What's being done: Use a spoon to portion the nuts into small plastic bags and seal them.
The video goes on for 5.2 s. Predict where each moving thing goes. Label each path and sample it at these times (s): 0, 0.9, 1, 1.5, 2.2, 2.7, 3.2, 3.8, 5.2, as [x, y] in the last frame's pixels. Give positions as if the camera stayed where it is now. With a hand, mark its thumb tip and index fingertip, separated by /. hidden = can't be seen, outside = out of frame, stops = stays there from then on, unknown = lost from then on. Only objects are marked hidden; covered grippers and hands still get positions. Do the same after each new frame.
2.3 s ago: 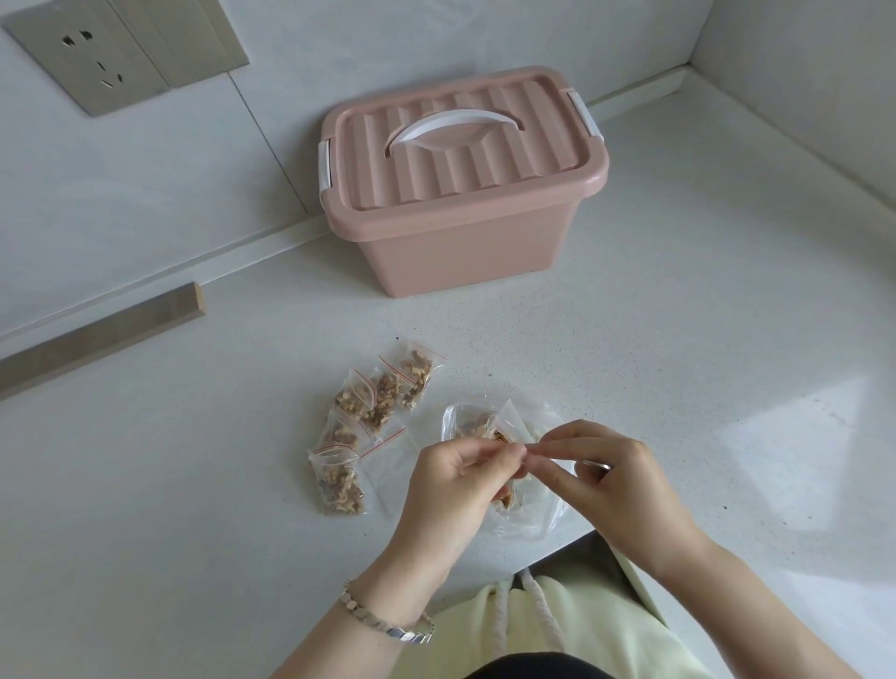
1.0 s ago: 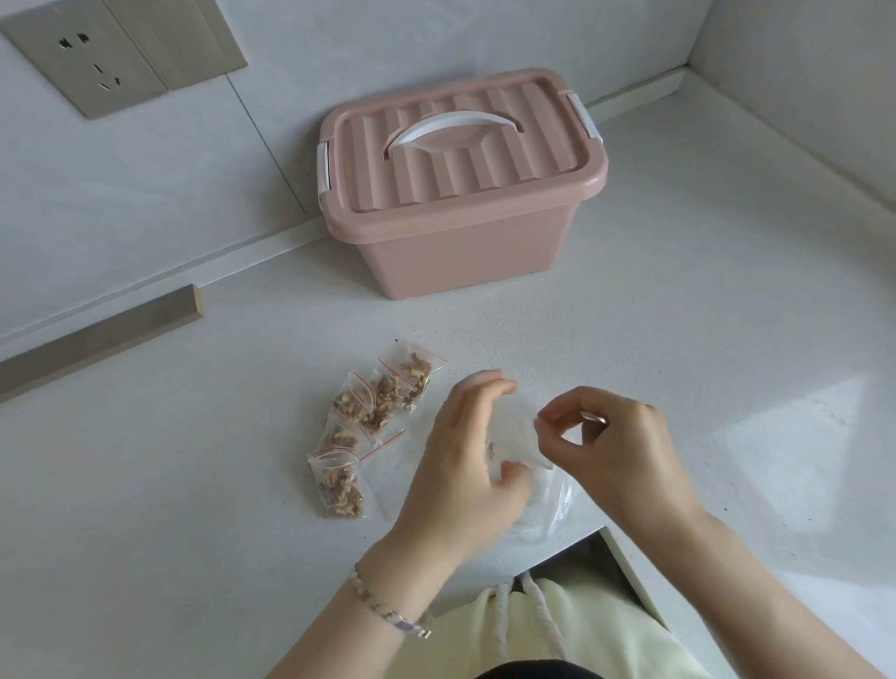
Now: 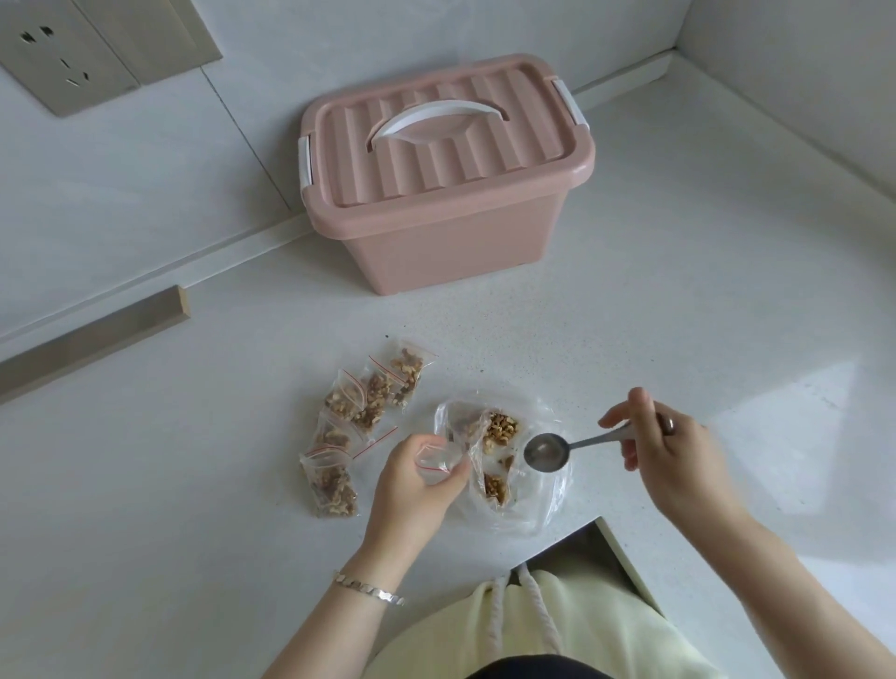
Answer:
metal spoon: [591, 441] [562, 438] [561, 442] [551, 424] [583, 458] [597, 439] [545, 436] [562, 431] [560, 438]
small zip bag with red seal: [440, 459] [474, 445] [475, 445] [472, 443] [476, 458] [475, 453] [477, 441] [482, 450] [473, 449]
left hand: [471, 461]/[454, 443] [502, 457]/[493, 440] [502, 455]/[494, 440] [500, 457]/[493, 441] [504, 476]/[498, 456] [499, 463]/[484, 436] [506, 442]/[489, 414] [506, 458]/[495, 437] [504, 448]/[478, 423]
right hand: [632, 387]/[599, 430] [609, 421]/[578, 444] [605, 420]/[577, 445] [589, 417]/[564, 432] [641, 443]/[608, 464] [675, 406]/[629, 440] [597, 430]/[566, 456] [588, 427]/[569, 450] [639, 412]/[586, 444]

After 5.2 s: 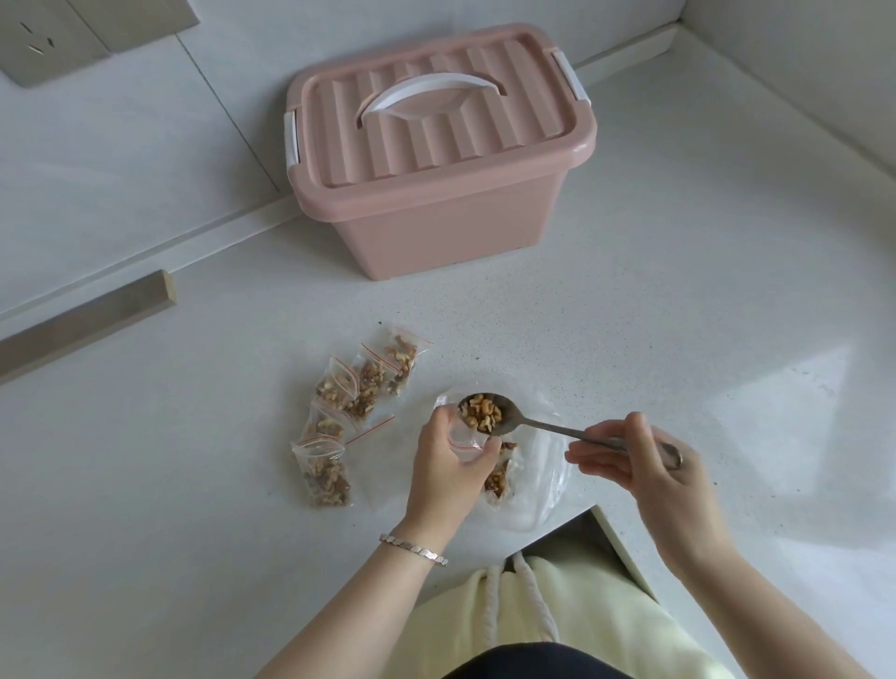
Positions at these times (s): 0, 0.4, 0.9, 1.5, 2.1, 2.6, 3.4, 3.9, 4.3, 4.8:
metal spoon: [557, 428] [566, 428] [569, 457] [564, 460] [556, 457] [571, 425] [577, 454] [554, 467] [542, 465] [560, 464]
small zip bag with red seal: [468, 438] [466, 433] [467, 456] [465, 458] [457, 454] [465, 439] [455, 442] [467, 470] [462, 468] [454, 462]
left hand: [499, 437]/[473, 412] [492, 438]/[476, 418] [488, 464]/[478, 441] [487, 466]/[477, 445] [482, 463]/[474, 445] [486, 443]/[471, 420] [478, 445]/[462, 425] [481, 477]/[475, 459] [483, 481]/[478, 461] [470, 473]/[464, 451]
right hand: [639, 403]/[584, 434] [633, 430]/[591, 455] [614, 435]/[585, 463] [608, 436]/[579, 464] [606, 445]/[573, 459] [658, 403]/[598, 429] [634, 420]/[598, 455] [575, 438]/[560, 473] [585, 449]/[558, 470] [623, 448]/[588, 468]

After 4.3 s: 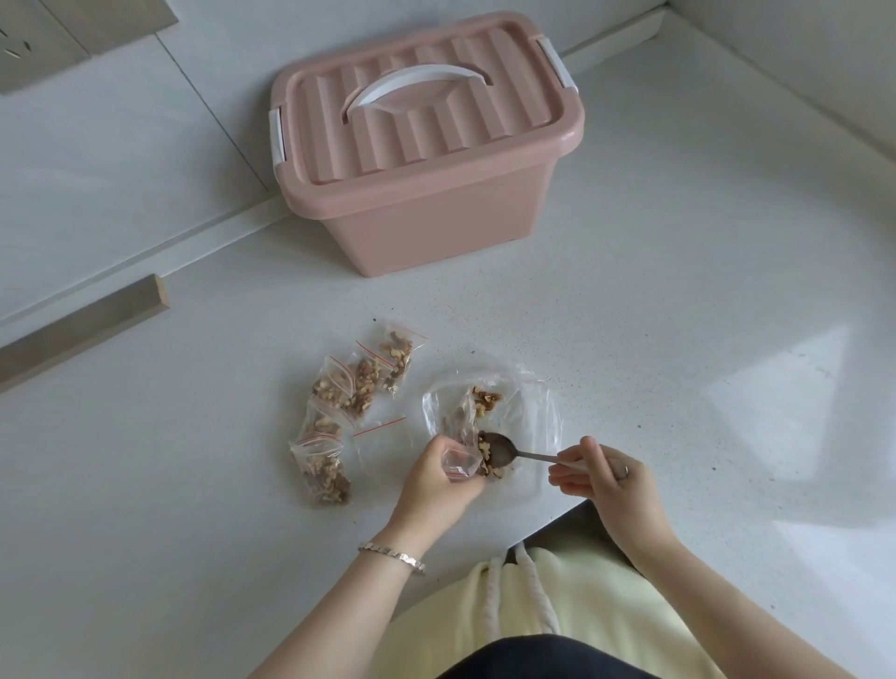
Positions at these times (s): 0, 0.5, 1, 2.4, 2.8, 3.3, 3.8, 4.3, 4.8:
metal spoon: [540, 456] [558, 454] [559, 415] [551, 464] [546, 464] [570, 454] [573, 447] [561, 456] [564, 464]
small zip bag with red seal: [461, 462] [452, 456] [467, 436] [464, 460] [453, 450] [447, 458] [446, 462] stops
left hand: [482, 474]/[476, 454] [468, 466]/[462, 445] [493, 446]/[472, 417] [479, 470]/[465, 450] [478, 461]/[468, 441] [469, 470]/[460, 452] [462, 473]/[454, 457] stops
right hand: [582, 439]/[556, 461] [620, 437]/[586, 457] [644, 404]/[589, 425] [579, 435]/[562, 469] [588, 441]/[561, 468] [636, 438]/[605, 458] [629, 415]/[597, 448] [598, 422]/[578, 456] [628, 438]/[596, 468]

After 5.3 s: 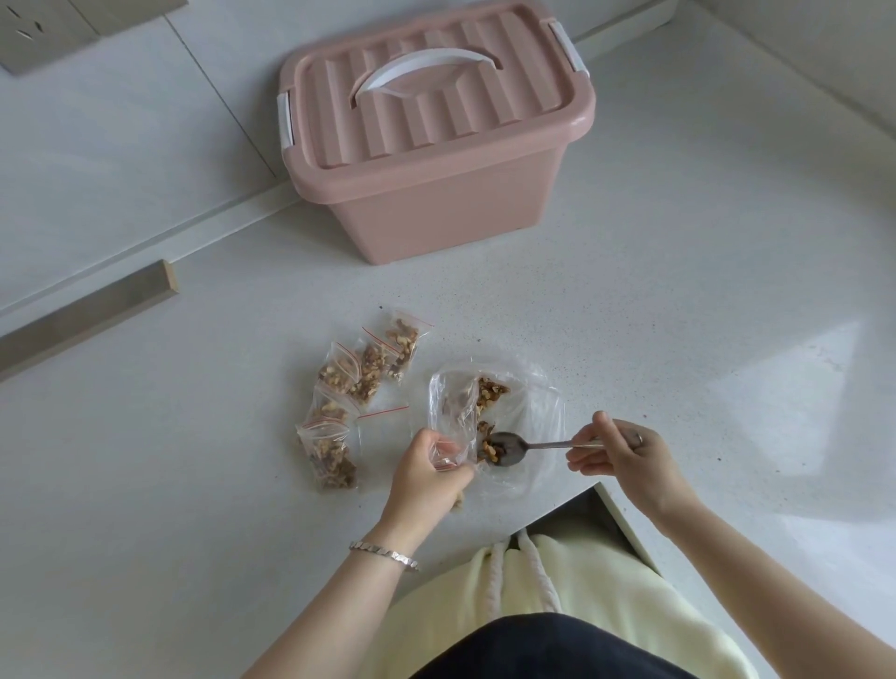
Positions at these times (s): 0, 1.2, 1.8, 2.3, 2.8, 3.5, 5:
metal spoon: [552, 445] [522, 428] [546, 438] [551, 438] [550, 436] [565, 429] [539, 418]
small zip bag with red seal: [449, 454] [455, 435] [456, 436] [454, 435] [454, 437] [451, 439] [464, 428]
left hand: [469, 466]/[461, 448] [480, 440]/[459, 417] [476, 444]/[458, 421] [475, 447]/[457, 421] [473, 449]/[456, 422] [470, 454]/[461, 429] [481, 444]/[471, 419]
right hand: [591, 414]/[570, 445] [573, 414]/[543, 444] [584, 407]/[563, 440] [595, 409]/[571, 440] [591, 402]/[566, 436] [631, 410]/[595, 433] [588, 400]/[559, 422]

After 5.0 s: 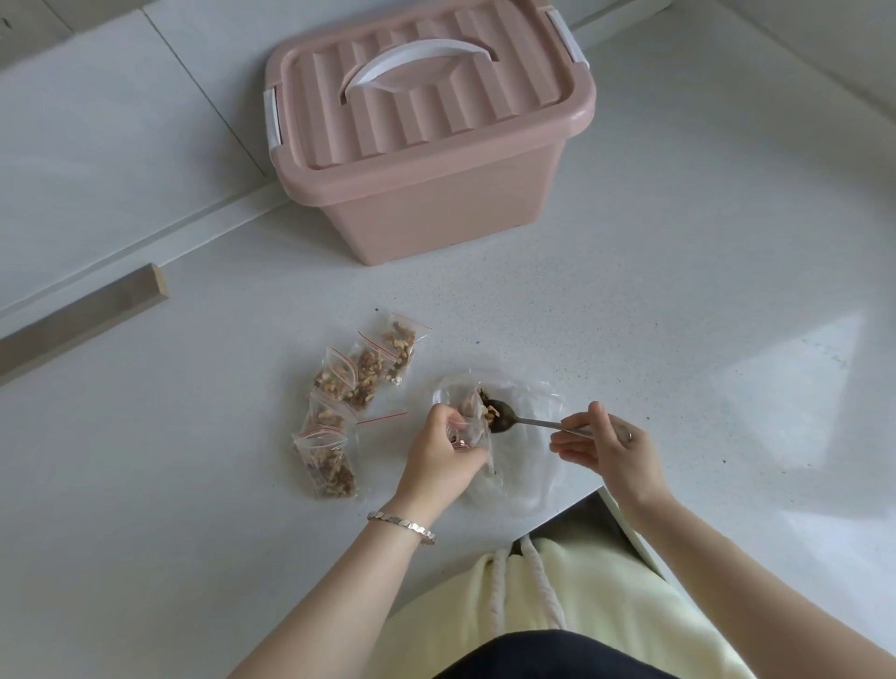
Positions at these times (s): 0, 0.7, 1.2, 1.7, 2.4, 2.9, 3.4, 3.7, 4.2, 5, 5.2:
metal spoon: [540, 423] [550, 412] [569, 422] [544, 425] [537, 411] [563, 413] [531, 423] [538, 437] [604, 377] [593, 347] [595, 328]
large clear plastic bag of nuts: [504, 440] [504, 440] [504, 440] [504, 440] [504, 440] [504, 440] [504, 440] [504, 440] [504, 440] [510, 401] [517, 396]
small zip bag with red seal: [463, 434] [459, 432] [462, 433] [461, 429] [455, 425] [443, 435] [444, 434] [378, 468] [347, 480] stops
left hand: [481, 450]/[470, 425] [491, 433]/[465, 417] [489, 435]/[468, 418] [490, 431]/[469, 419] [484, 433]/[467, 416] [469, 440]/[451, 423] [472, 432]/[451, 417] [394, 443]/[358, 440] [457, 432]/[435, 396] [451, 413]/[448, 362] [454, 425]/[455, 360]
right hand: [590, 404]/[560, 427] [621, 383]/[576, 418] [624, 396]/[592, 428] [587, 406]/[559, 428] [583, 400]/[551, 417] [641, 389]/[591, 418] [592, 424]/[552, 437] [594, 404]/[563, 443] [572, 350]/[567, 394] [596, 352]/[574, 326] [594, 340]/[566, 318]

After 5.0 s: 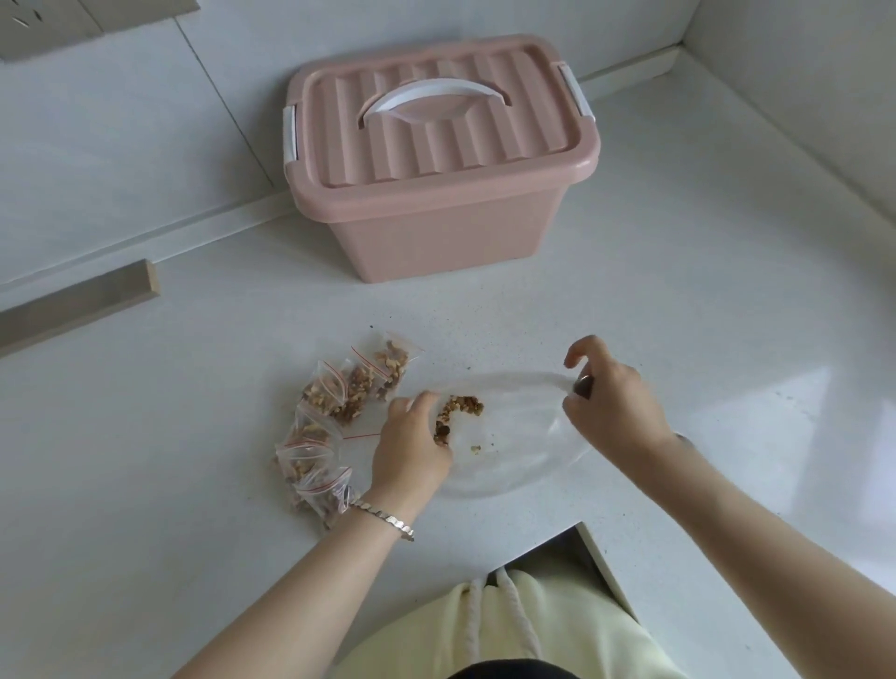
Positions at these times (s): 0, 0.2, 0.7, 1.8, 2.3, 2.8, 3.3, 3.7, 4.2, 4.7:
metal spoon: [584, 384] [587, 366] [653, 530] [639, 474] [700, 464] [572, 407] [544, 425] [623, 415] [677, 458] [587, 431]
large clear plastic bag of nuts: [504, 431] [512, 427] [494, 474] [514, 442] [510, 433] [496, 486] [474, 441] [485, 448] [496, 448] [496, 448]
small empty zip bag with red seal: [358, 454] [358, 454] [358, 454] [358, 454] [358, 454] [358, 454] [358, 454] [358, 454] [388, 488] [415, 430]
left hand: [438, 437]/[440, 386] [441, 449]/[446, 385] [432, 465]/[438, 427] [452, 470]/[436, 385] [453, 454]/[431, 385] [455, 426]/[451, 398] [453, 445]/[458, 402] [455, 480]/[450, 404] [363, 446]/[381, 418] [415, 415]/[407, 423]
right hand: [586, 389]/[566, 362] [585, 377]/[560, 354] [519, 483]/[538, 413] [568, 416]/[556, 420] [572, 390]/[575, 377] [487, 470]/[480, 452] [491, 488]/[457, 481] [517, 472]/[500, 378] [533, 421]/[531, 380] [537, 430]/[533, 401]

